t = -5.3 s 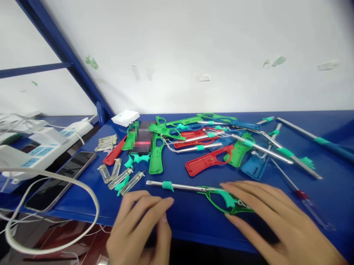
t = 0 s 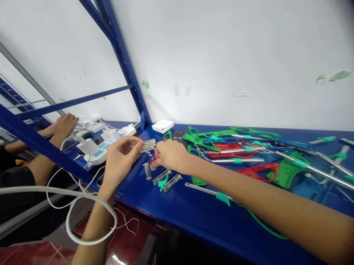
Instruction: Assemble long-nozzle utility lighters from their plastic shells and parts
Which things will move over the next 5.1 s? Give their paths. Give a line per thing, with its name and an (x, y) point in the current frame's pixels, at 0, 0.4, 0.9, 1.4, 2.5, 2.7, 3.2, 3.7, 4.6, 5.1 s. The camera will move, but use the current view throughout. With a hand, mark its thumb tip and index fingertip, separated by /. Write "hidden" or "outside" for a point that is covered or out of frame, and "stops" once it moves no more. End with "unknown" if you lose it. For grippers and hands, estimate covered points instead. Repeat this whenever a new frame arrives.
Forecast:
clear plastic fuel tank: (155, 161) (177, 151) (283, 211) (276, 189) (280, 182) (278, 183) (267, 182) (261, 187) (261, 189) (264, 184)
left hand: (143, 140)/(141, 142) (168, 137)/(167, 140) (269, 163)/(278, 155) (261, 166)/(279, 168) (277, 167)/(279, 173) (274, 167)/(277, 174) (288, 179)/(273, 170) (272, 172)/(236, 181) (264, 176)/(241, 193) (277, 179)/(270, 183)
right hand: (149, 161)/(151, 153) (167, 158)/(174, 157) (298, 201)/(265, 203) (274, 183)/(258, 183) (280, 179)/(275, 172) (275, 179)/(276, 174) (274, 179)/(277, 179) (277, 186)/(277, 186) (279, 185)/(275, 188) (280, 183)/(279, 181)

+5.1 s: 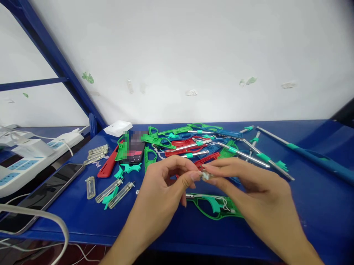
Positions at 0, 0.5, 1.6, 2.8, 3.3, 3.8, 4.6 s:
clear plastic fuel tank: (207, 176) (209, 177) (201, 180) (216, 176) (217, 173) (253, 194) (248, 197)
green lighter shell with metal nozzle: (211, 203) (211, 203) (211, 203) (211, 203) (211, 203) (219, 200) (216, 202)
left hand: (206, 173)/(201, 178) (205, 173)/(198, 192) (200, 166)/(194, 189) (207, 170)/(210, 175) (205, 170)/(207, 175) (221, 205)/(228, 194) (216, 205)/(224, 197)
right hand: (209, 176)/(205, 176) (209, 177)/(204, 175) (212, 178)/(202, 185) (202, 179)/(201, 174) (216, 172)/(209, 175) (239, 201)/(239, 190) (240, 196)/(236, 194)

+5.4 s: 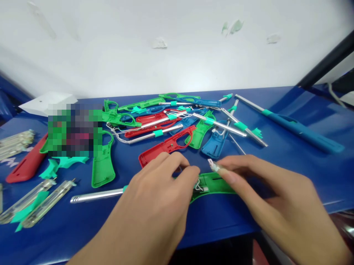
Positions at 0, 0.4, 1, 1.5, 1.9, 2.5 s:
clear plastic fuel tank: (218, 169) (224, 170) (226, 165) (228, 162) (230, 161) (233, 173)
green lighter shell with metal nozzle: (196, 185) (206, 185) (235, 191) (235, 191) (235, 191) (196, 183)
left hand: (183, 176)/(198, 179) (189, 163)/(192, 183) (215, 199)/(211, 204) (197, 206)/(197, 203) (220, 188)/(213, 196) (192, 167)/(199, 170)
right hand: (221, 169)/(217, 171) (226, 170)/(222, 170) (235, 166)/(228, 167) (234, 166)/(227, 166) (236, 166)/(231, 168) (230, 170)/(224, 167)

